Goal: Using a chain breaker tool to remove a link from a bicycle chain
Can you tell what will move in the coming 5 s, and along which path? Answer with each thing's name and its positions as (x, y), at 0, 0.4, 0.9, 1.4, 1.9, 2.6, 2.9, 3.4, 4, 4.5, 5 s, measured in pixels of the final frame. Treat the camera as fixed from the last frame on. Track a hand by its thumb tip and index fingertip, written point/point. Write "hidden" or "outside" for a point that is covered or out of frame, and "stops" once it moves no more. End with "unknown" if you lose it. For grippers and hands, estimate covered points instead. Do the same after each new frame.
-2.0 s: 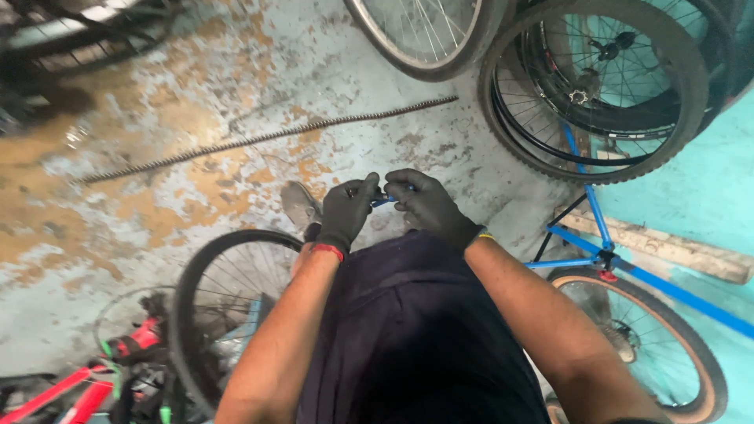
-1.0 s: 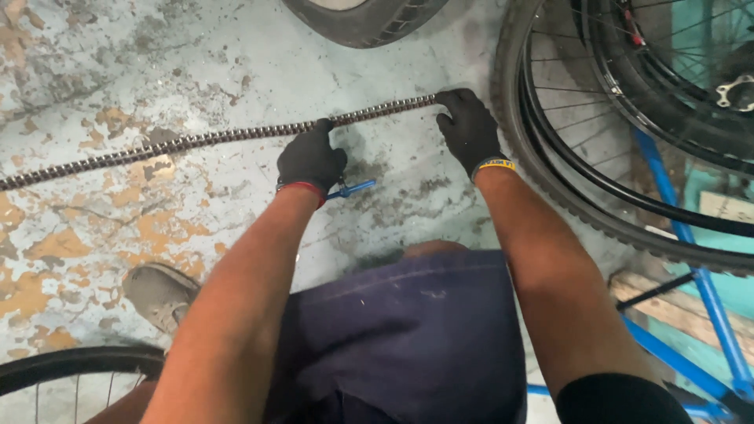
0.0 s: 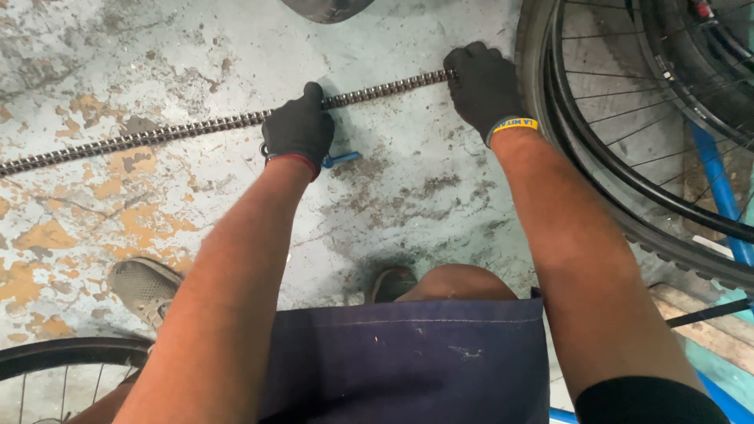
chain breaker tool with blue handle: (323, 161) (332, 157) (312, 166) (211, 185) (149, 200) outside outside outside outside outside outside
metal bicycle chain: (194, 128) (205, 126) (161, 134) (36, 169) (22, 188) outside outside outside outside outside outside
left hand: (316, 118)/(314, 103) (323, 114)/(325, 97) (303, 124)/(299, 104) (182, 153)/(185, 132) (112, 163)/(105, 146) outside outside outside outside outside outside
right hand: (455, 81)/(449, 66) (425, 92)/(403, 68) (414, 90)/(400, 78) (259, 124)/(249, 101) (236, 149)/(221, 113) outside outside outside outside outside outside

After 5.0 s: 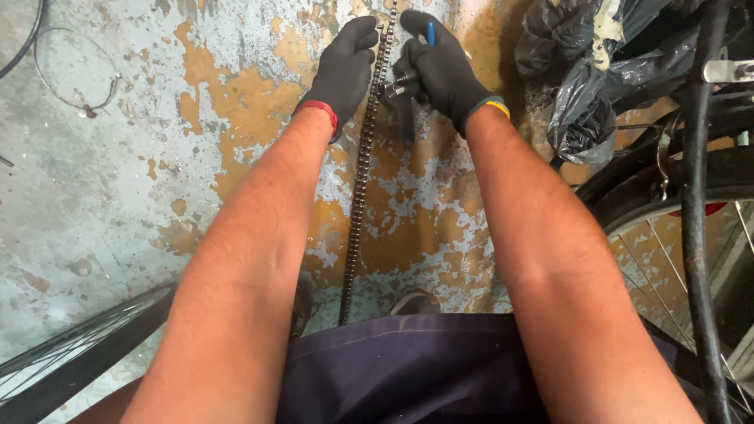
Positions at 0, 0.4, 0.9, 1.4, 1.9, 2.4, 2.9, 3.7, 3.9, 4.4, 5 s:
chain breaker tool with blue handle: (402, 87) (397, 84) (394, 85) (393, 86) (393, 89) (392, 92) (391, 100) (392, 96) (392, 97) stops
metal bicycle chain: (363, 167) (361, 165) (362, 164) (362, 165) (363, 167) (366, 170) (368, 178) (363, 178) (364, 182) stops
right hand: (415, 49)/(402, 21) (407, 51)/(400, 9) (405, 54)/(402, 5) (406, 55)/(397, 3) (403, 56)/(395, 4) (405, 58)/(398, 7) (401, 65)/(396, 15) (406, 58)/(393, 18) (407, 61)/(394, 17) (409, 64)/(396, 26) (409, 63)/(397, 23)

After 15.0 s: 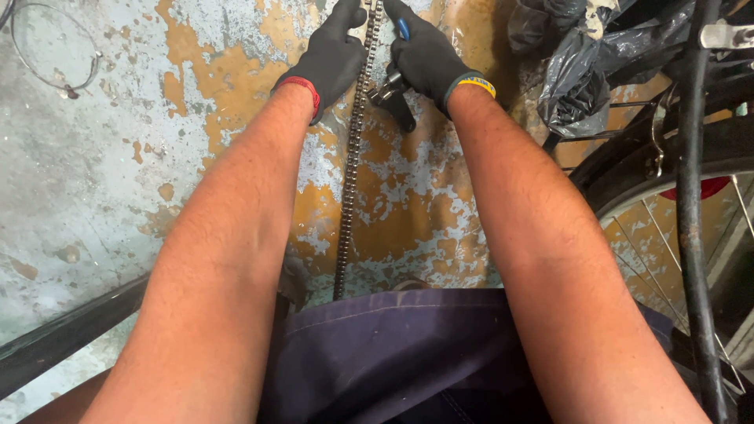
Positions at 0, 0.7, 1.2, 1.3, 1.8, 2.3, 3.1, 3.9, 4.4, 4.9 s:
chain breaker tool with blue handle: (390, 90) (390, 88) (390, 89) (389, 89) (390, 89) (378, 94) (351, 86) (380, 92) (380, 92) (383, 98)
metal bicycle chain: (352, 153) (352, 153) (352, 152) (351, 152) (352, 153) (347, 150) (347, 135) (349, 155) stops
left hand: (349, 52)/outside (351, 56)/outside (350, 52)/outside (350, 53)/outside (350, 53)/outside (355, 50)/outside (387, 65)/(384, 39) (351, 60)/outside stops
right hand: (405, 46)/(383, 2) (404, 47)/outside (403, 46)/outside (403, 46)/outside (405, 48)/(384, 0) (383, 60)/(370, 5) (374, 42)/outside (393, 49)/outside (395, 44)/outside (398, 54)/(378, 11)

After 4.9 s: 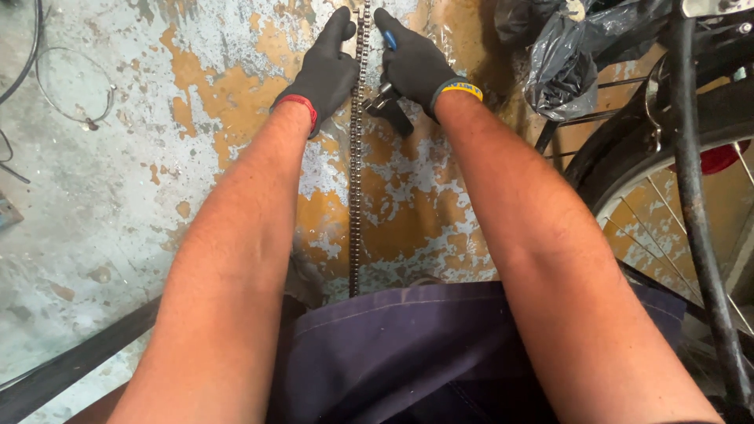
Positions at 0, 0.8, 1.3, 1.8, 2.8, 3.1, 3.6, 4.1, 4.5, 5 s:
chain breaker tool with blue handle: (384, 101) (385, 102) (385, 104) (385, 104) (384, 106) (383, 109) (384, 110) (386, 89) stops
right hand: (395, 56)/(372, 18) (393, 57)/(370, 16) (392, 57)/(370, 14) (393, 61)/(369, 14) (391, 60)/(370, 15) (394, 62)/(369, 19) (391, 66)/(370, 21) (393, 43)/(392, 41) (389, 31)/(396, 32) (394, 32)/(397, 29)

